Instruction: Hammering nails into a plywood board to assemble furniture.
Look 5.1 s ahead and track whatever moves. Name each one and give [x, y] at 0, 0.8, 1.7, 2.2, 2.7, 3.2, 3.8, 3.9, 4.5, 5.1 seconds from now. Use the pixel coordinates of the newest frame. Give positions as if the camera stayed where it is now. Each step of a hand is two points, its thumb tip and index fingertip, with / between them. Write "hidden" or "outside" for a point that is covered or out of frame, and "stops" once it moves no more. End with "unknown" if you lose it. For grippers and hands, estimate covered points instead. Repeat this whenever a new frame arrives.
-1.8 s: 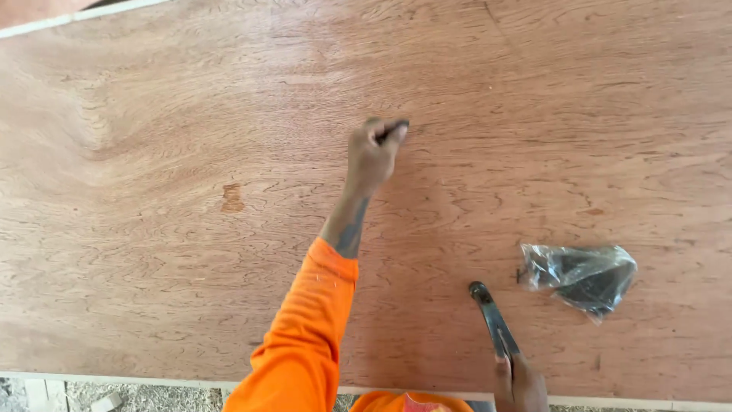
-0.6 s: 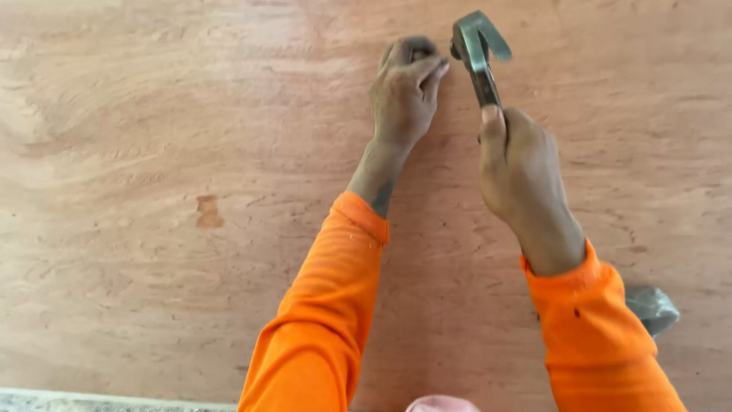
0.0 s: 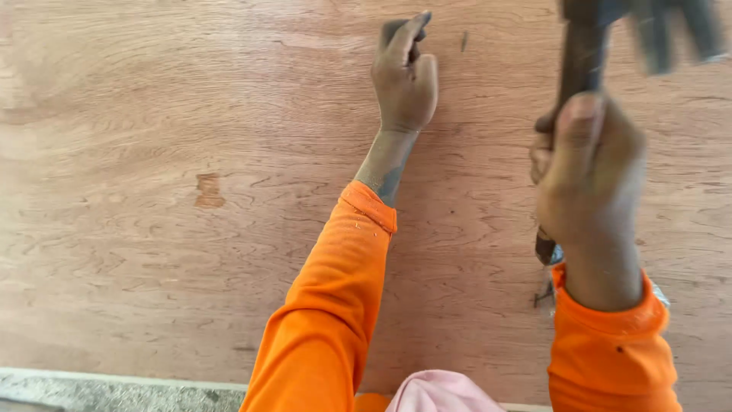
claw hammer: [581, 80] [567, 90] [568, 130] [516, 97] [684, 288] [665, 362] [449, 352] [440, 345] outside outside
clear plastic bag of nails: [660, 295] [660, 295] [660, 295] [660, 295] [660, 295] [602, 349] [424, 361] [407, 362] [546, 388] [546, 388]
handful of dark nails: [414, 44] [457, 63] [419, 65] [420, 76] [426, 93] [551, 326] [394, 353] [368, 353] outside outside
left hand: [420, 65]/[426, 20] [463, 62]/[460, 61] [421, 80]/[422, 17] [421, 85]/[424, 26] [444, 106]/[445, 85] [558, 347]/[560, 334] [402, 363]/[401, 347] [375, 359]/[370, 345] [424, 410]/outside outside
right hand: [581, 111]/[544, 152] [567, 113]/[531, 151] [555, 173]/[553, 163] [518, 121]/[509, 160] [679, 302]/[638, 315] [617, 366]/[648, 380] [426, 377]/[443, 368] [420, 370]/[442, 366] outside outside

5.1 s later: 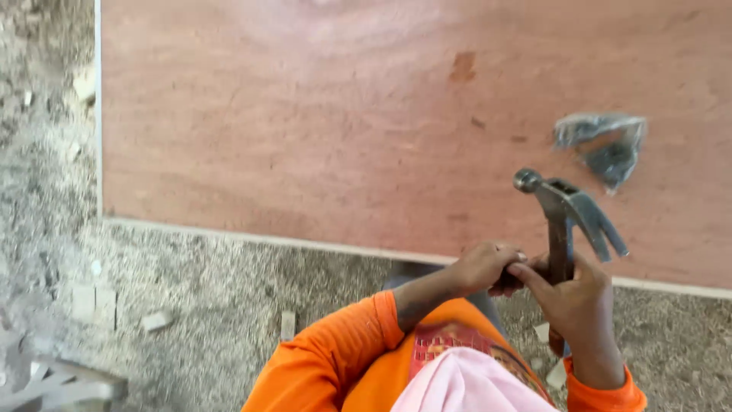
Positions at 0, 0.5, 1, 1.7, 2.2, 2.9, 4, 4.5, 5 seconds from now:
claw hammer: [560, 246] [543, 272] [522, 269] [505, 210] [512, 229] [502, 215] [487, 169] [497, 126] outside
handful of dark nails: [509, 272] [484, 289] [433, 218] [450, 168] [437, 173] [413, 176] [399, 124] outside outside
left hand: [516, 256]/[521, 278] [504, 299]/[500, 289] [448, 220]/[451, 216] [458, 169]/[459, 168] [435, 174]/[450, 157] [410, 171]/[414, 161] [409, 114]/[416, 112] outside outside
right hand: [517, 270]/[527, 269] [502, 288]/[521, 297] [500, 270]/[503, 277] [504, 224]/[493, 238] [501, 240]/[492, 229] [494, 230]/[485, 234] [490, 177]/[487, 194] [495, 138]/[491, 157] outside

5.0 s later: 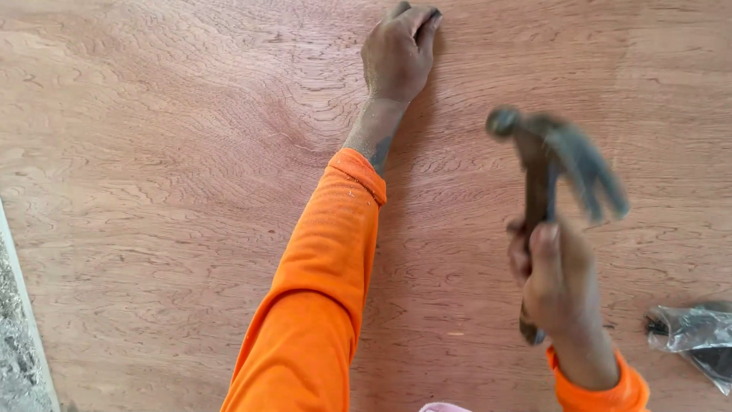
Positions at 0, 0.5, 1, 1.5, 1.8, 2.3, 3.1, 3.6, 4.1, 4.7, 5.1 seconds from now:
claw hammer: [539, 200] [473, 45] [528, 44] [545, 42] [501, 41] [462, 352] outside outside outside [526, 382] [467, 268]
handful of dark nails: [426, 23] [425, 32] [404, 37] [406, 21] [400, 32] [411, 173] outside [347, 394] [409, 208] [409, 206] [411, 198]
left hand: [437, 16]/[433, 14] [438, 24]/[435, 21] [401, 34]/outside [401, 30]/outside [401, 40]/outside [428, 171]/[426, 177] outside [361, 394]/[365, 383] [423, 205]/[419, 201] [421, 202]/[416, 196] [419, 200]/[415, 194]
right hand: [549, 222]/[515, 235] [481, 59]/[476, 97] [521, 69]/[509, 105] [533, 71]/[510, 100] [505, 65]/[496, 99] [474, 380]/[481, 382] outside outside outside outside/[504, 408] [469, 294]/[458, 298]

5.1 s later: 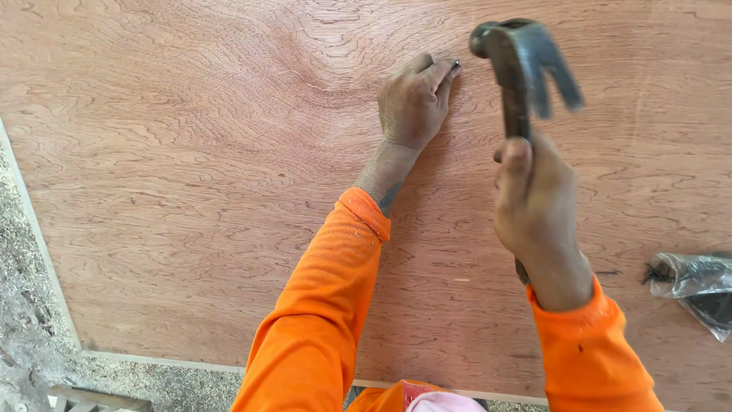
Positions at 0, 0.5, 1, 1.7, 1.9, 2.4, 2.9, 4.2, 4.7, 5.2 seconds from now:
claw hammer: [516, 114] [514, 113] [538, 86] [547, 125] [527, 253] [487, 345] [499, 383] [505, 188] [529, 203] [497, 197]
handful of dark nails: [448, 69] [422, 71] [427, 72] [420, 97] [461, 242] [460, 334] [439, 352] [435, 134] [429, 119] [422, 129]
left hand: [457, 70]/[452, 65] [422, 80]/[426, 19] [420, 76]/[434, 30] [418, 105]/[421, 63] [467, 247]/[461, 208] [466, 341]/[461, 312] [451, 340]/[456, 342] [447, 136]/[445, 134] [426, 150]/[426, 106] [418, 154]/[418, 107]
right hand: [519, 136]/[500, 154] [519, 136]/[522, 148] [541, 122]/[532, 142] [544, 146]/[530, 177] [493, 272]/[505, 274] [470, 360]/[472, 356] [479, 395]/[485, 396] [503, 207]/[487, 221] [523, 221]/[515, 198] [510, 204]/[504, 201]

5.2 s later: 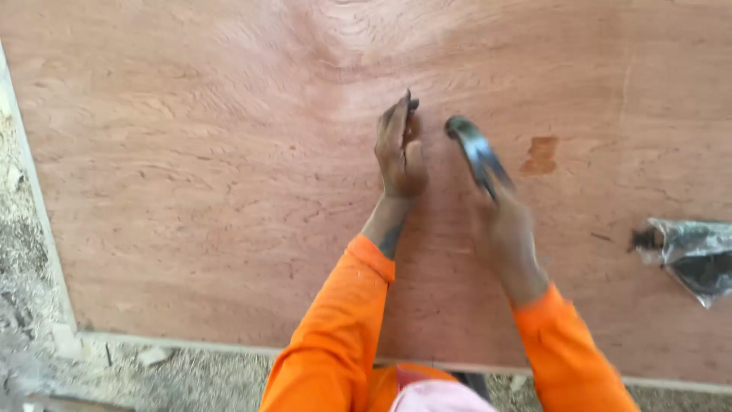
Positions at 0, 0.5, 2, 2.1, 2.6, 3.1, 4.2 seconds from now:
claw hammer: [483, 172] [489, 138] [537, 351] [537, 349] [532, 344] [499, 270] [477, 237]
handful of dark nails: [411, 108] [406, 95] [377, 203] [388, 187] [423, 153] [426, 155] [402, 160]
left hand: [408, 133]/[406, 85] [401, 129]/[400, 81] [386, 200]/[389, 195] [401, 185]/[403, 181] [430, 151]/[428, 150] [436, 155]/[430, 152] [394, 180]/[400, 133]
right hand: [495, 177]/[490, 175] [482, 166]/[482, 183] [533, 366]/[527, 373] [533, 368]/[526, 370] [527, 361]/[520, 376] [502, 287]/[485, 291] [463, 242]/[461, 242]

